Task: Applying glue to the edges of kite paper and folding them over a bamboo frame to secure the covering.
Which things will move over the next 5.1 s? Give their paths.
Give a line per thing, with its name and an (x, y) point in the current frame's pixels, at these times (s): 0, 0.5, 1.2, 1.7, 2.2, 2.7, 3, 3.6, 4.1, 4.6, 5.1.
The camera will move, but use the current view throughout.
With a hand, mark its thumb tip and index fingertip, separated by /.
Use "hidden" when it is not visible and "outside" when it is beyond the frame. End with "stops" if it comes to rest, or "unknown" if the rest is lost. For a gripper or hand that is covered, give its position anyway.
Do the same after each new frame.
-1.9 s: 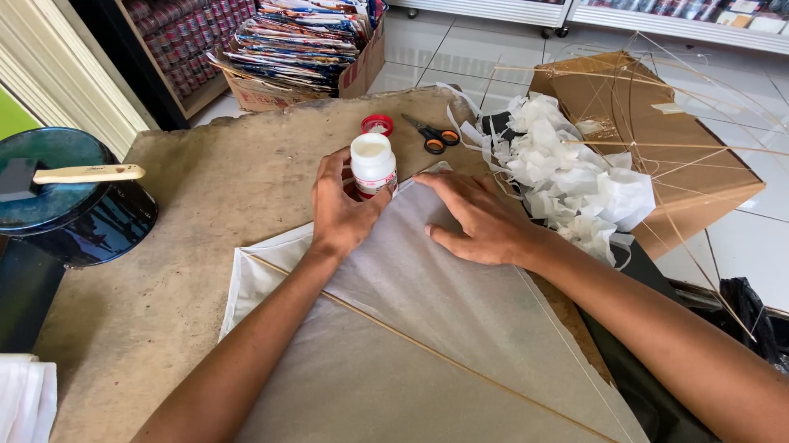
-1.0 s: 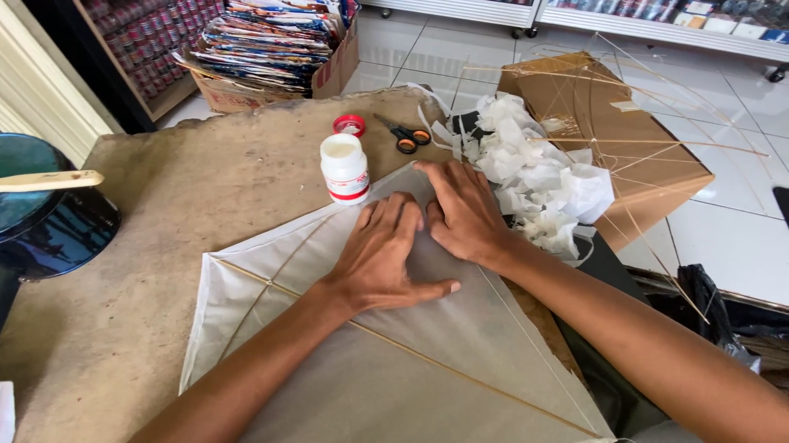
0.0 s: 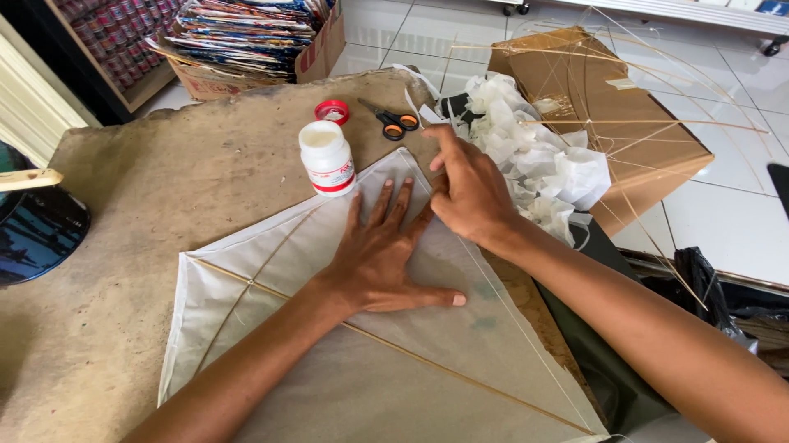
left hand: (464, 307)/(435, 201) (454, 269)/(432, 200) (436, 257)/(421, 200) (329, 213)/(284, 154) (331, 193)/(288, 155) (336, 194)/(290, 156) (338, 192)/(288, 155) (336, 194)/(290, 157) (340, 194)/(292, 158) (342, 198)/(293, 160) (389, 214)/(402, 182)
right hand: (442, 186)/(425, 136) (415, 146)/(400, 125) (320, 174)/(316, 144) (321, 171)/(312, 141) (313, 181)/(315, 159) (327, 178)/(312, 140) (329, 176)/(316, 140) (314, 179)/(315, 155) (314, 177)/(313, 156) (330, 173)/(321, 120) (418, 177)/(412, 145)

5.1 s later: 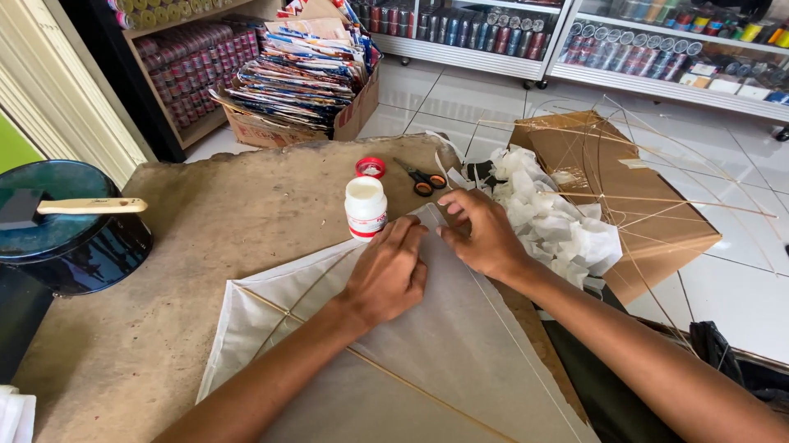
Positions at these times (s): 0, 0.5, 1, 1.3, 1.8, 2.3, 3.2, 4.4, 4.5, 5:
left hand: (415, 262)/(429, 234) (435, 261)/(434, 219) (425, 261)/(428, 223) (426, 262)/(426, 230) (425, 262)/(425, 228) (425, 261)/(425, 228) (425, 261)/(425, 227) (427, 261)/(424, 225) (426, 262)/(423, 226) (426, 262)/(430, 226)
right hand: (442, 231)/(439, 202) (440, 227)/(432, 202) (440, 225)/(432, 202) (437, 226)/(432, 205) (437, 228)/(431, 211) (438, 229)/(434, 211) (465, 239)/(446, 228) (459, 243)/(439, 224) (465, 243)/(441, 228) (476, 244)/(449, 230)

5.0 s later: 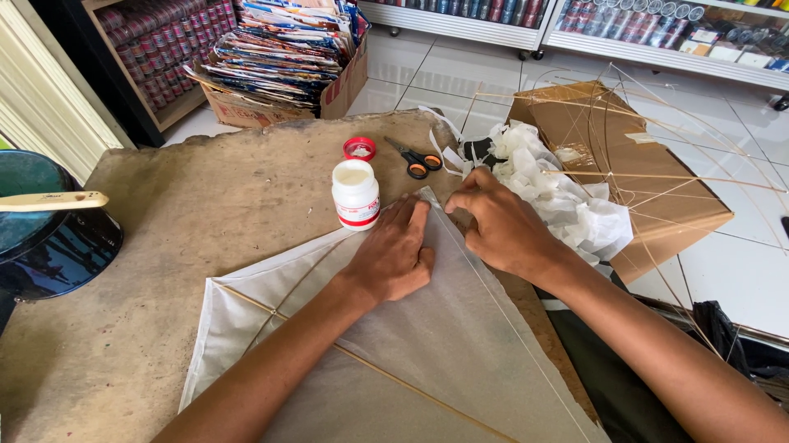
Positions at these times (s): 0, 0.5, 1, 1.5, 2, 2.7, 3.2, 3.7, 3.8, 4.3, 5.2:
left hand: (425, 250)/(428, 210) (440, 251)/(433, 214) (421, 303)/(407, 260) (348, 263)/(340, 241) (347, 268)/(338, 244) (353, 271)/(350, 253) (468, 276)/(437, 213) (464, 280)/(446, 222) (463, 278)/(447, 223) (460, 278)/(446, 222) (445, 262)/(440, 219)
right hand: (478, 230)/(449, 215) (463, 244)/(452, 206) (362, 201)/(361, 164) (343, 214)/(345, 184) (342, 214)/(345, 188) (389, 221)/(391, 169) (467, 246)/(468, 210) (468, 250)/(468, 209) (474, 251)/(470, 207) (485, 254)/(493, 202) (454, 252)/(455, 216)

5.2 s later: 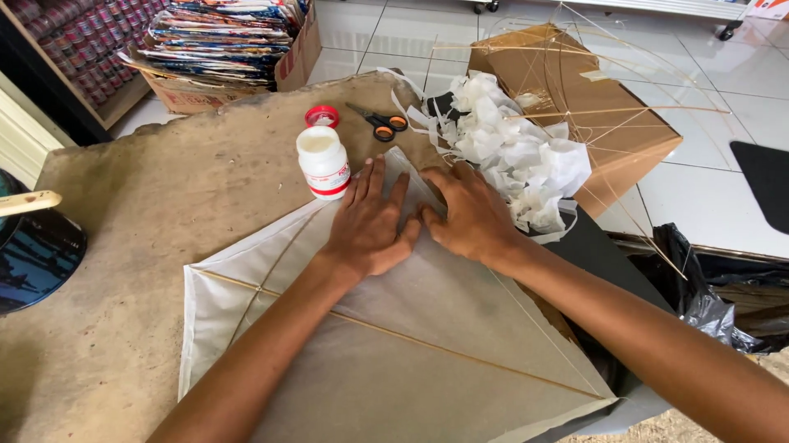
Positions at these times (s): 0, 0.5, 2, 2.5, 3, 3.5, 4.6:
left hand: (416, 218)/(407, 178) (411, 216)/(405, 173) (406, 216)/(407, 176) (405, 217)/(407, 175) (406, 217)/(407, 176) (404, 216)/(407, 174) (376, 203)/(377, 180)
right hand: (423, 207)/(421, 173) (417, 206)/(415, 172) (429, 215)/(426, 199) (424, 214)/(419, 185) (428, 218)/(425, 197) (428, 232)/(438, 196) (432, 208)/(428, 180)

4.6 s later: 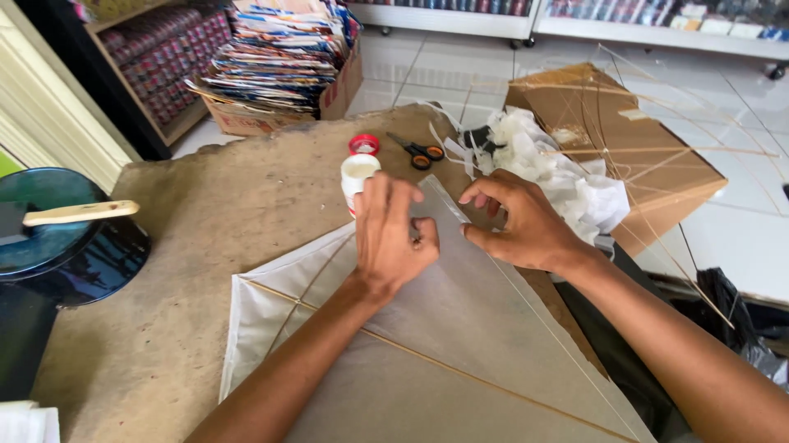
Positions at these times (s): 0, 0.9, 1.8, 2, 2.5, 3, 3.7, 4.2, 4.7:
left hand: (415, 225)/(418, 203) (372, 207)/(325, 163) (463, 257)/(457, 214) (467, 262)/(462, 219) (465, 262)/(467, 237) (460, 261)/(464, 237) stops
right hand: (469, 232)/(466, 206) (358, 202)/(357, 187) (489, 270)/(490, 225) (489, 273)/(487, 240) (489, 274)/(486, 258) (482, 289)/(493, 259) (493, 297)/(513, 291) (465, 281)/(477, 243) (476, 299)/(492, 266)

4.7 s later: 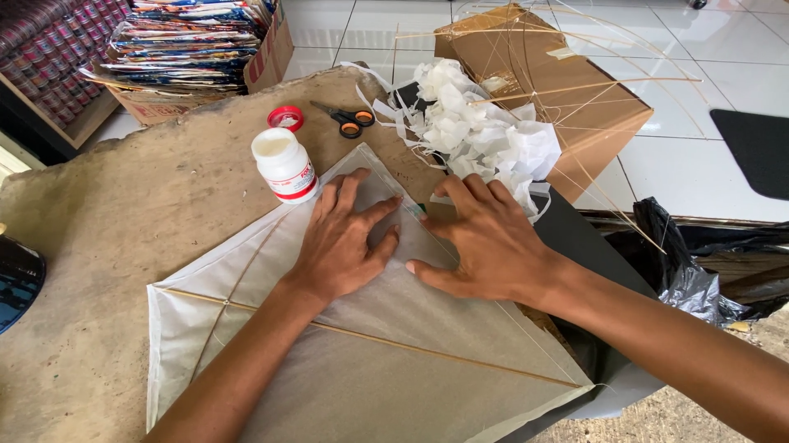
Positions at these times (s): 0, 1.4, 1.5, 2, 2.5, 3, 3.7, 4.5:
left hand: (392, 231)/(398, 204) (296, 199)/(240, 156) (300, 198)/(221, 146) (301, 180)/(228, 151) (296, 190)/(226, 148) (395, 231)/(397, 206) (440, 288)/(439, 244) (435, 288)/(438, 252)
right hand: (413, 267)/(428, 230) (356, 183)/(342, 148) (315, 167)/(296, 132) (274, 185)/(273, 161) (275, 180)/(263, 148) (449, 264)/(432, 218) (464, 295)/(454, 260) (458, 301)/(463, 262)

